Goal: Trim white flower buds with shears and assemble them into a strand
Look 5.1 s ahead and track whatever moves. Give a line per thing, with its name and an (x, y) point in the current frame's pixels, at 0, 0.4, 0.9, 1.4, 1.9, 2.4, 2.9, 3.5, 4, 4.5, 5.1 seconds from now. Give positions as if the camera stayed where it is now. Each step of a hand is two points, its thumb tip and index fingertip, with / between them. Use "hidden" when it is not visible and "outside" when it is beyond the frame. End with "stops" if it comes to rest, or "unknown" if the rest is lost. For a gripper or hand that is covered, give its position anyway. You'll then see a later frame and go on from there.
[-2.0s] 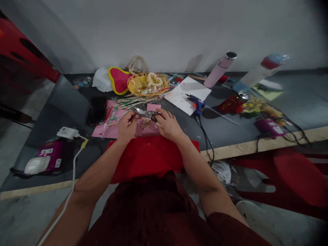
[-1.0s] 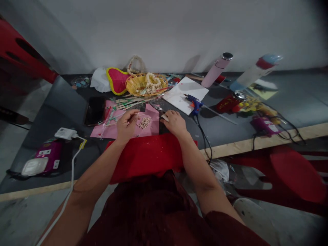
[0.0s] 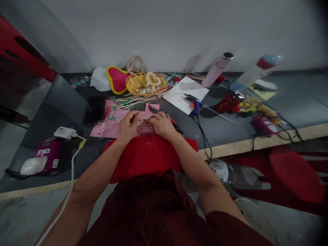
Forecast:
small white flower bud piece: (138, 115) (140, 115) (145, 119) (146, 120) (147, 119) (147, 119) (147, 119) (147, 120) (147, 120) (147, 120) (142, 118)
left hand: (139, 116)/(141, 114) (141, 118)/(142, 115) (143, 122)/(147, 120) (146, 122)/(148, 121) (146, 122)/(148, 121) (145, 123)/(149, 121) (145, 122)/(144, 121) (145, 121)/(144, 122) (146, 122)/(145, 121) (146, 122)/(145, 121) (142, 119)/(141, 120)
right hand: (153, 123)/(148, 122) (153, 122)/(149, 121) (150, 121)/(148, 118) (149, 121)/(148, 119) (149, 121)/(148, 122) (148, 122)/(147, 121) (150, 120)/(150, 123) (149, 121)/(149, 122) (149, 121)/(149, 121) (150, 120)/(149, 121) (162, 119)/(165, 117)

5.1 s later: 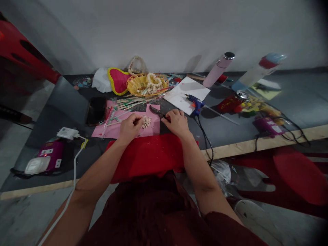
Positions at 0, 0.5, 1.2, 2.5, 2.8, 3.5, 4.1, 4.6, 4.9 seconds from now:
red-handled pruning shears: (163, 116) (166, 112) (166, 107) (167, 101) (172, 99) (154, 114) (151, 115) stops
small white flower bud piece: (143, 118) (143, 117) (139, 114) (142, 115) (142, 115) (135, 111) (137, 114) stops
left hand: (143, 120)/(142, 120) (143, 119)/(142, 120) (139, 115)/(138, 117) (142, 117)/(142, 119) (143, 117)/(142, 119) (135, 111)/(136, 115) (141, 115)/(140, 118) stops
right hand: (163, 119)/(166, 118) (165, 114)/(166, 116) (168, 113)/(167, 112) (167, 110)/(167, 105) (172, 109)/(172, 109) (160, 124)/(155, 117) (156, 125)/(153, 119) (156, 126)/(155, 110) (155, 125)/(153, 113)

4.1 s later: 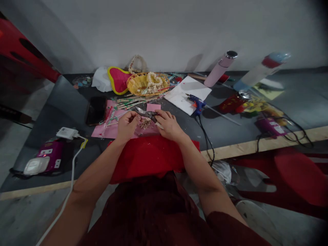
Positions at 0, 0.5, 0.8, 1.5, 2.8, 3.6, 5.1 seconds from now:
right hand: (156, 125)/(153, 119) (157, 126)/(156, 110) stops

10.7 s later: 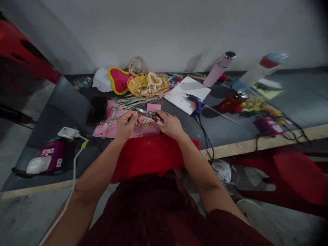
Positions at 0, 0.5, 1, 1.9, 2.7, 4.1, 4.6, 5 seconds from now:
red-handled pruning shears: (153, 115) (166, 112) (167, 116) (167, 116) (167, 116) (165, 114) (169, 102) (158, 107)
short pale stem piece: hidden hidden hidden (140, 79) (141, 113) (128, 113) stops
right hand: (157, 122)/(155, 111) (162, 119)/(168, 109) (151, 91)/(148, 88) (142, 81)/(141, 81) (146, 118)/(144, 111) (165, 119)/(169, 116) (167, 106)/(169, 109) (156, 118)/(155, 113)

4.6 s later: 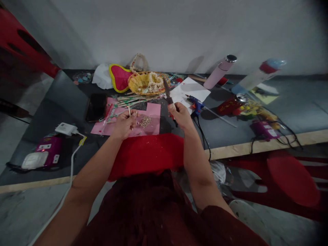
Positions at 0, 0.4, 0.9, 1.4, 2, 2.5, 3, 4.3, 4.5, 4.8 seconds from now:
red-handled pruning shears: (170, 102) (159, 106) (149, 113) (149, 114) (149, 114) (148, 113) (149, 114) (163, 113) (163, 113) (169, 117)
short pale stem piece: (129, 111) (128, 111) (128, 110) (128, 110) (129, 111) (129, 112) (130, 111) (133, 113) (135, 110) (136, 111)
right hand: (168, 106)/(169, 109) (157, 118)/(156, 112) (154, 121)/(152, 116) (154, 122)/(152, 117) (155, 122)/(151, 107) (155, 121)/(152, 106) (156, 120)/(151, 108) (161, 120)/(164, 111) (160, 116)/(157, 112) (151, 123)/(145, 122)

